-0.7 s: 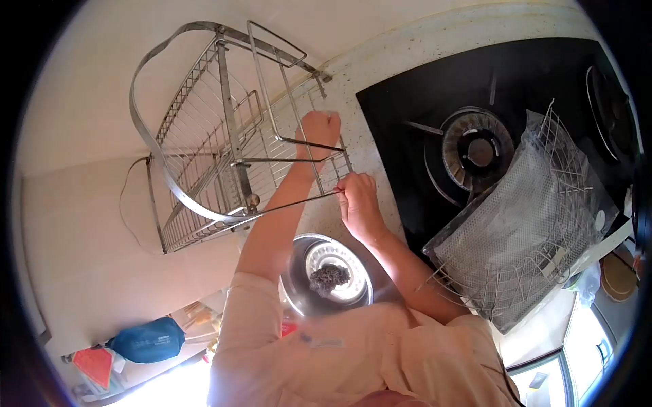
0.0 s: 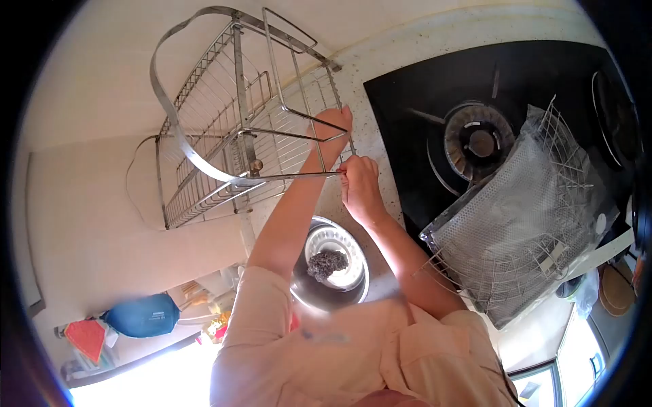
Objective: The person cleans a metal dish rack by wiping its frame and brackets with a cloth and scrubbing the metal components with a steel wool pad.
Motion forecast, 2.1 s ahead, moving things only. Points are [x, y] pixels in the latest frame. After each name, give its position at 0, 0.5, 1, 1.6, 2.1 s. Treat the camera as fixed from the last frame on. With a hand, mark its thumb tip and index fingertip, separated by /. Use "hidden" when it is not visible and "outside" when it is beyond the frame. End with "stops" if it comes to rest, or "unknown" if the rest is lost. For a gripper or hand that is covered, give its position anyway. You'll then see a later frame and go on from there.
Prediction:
small white cloth: [345, 130] [301, 87] [328, 76] [315, 64] [339, 146]
left hand: [349, 108]/[339, 125] [317, 95]/[309, 109] [338, 90]/[326, 104] [326, 67]/[323, 82] [346, 129]/[336, 143]

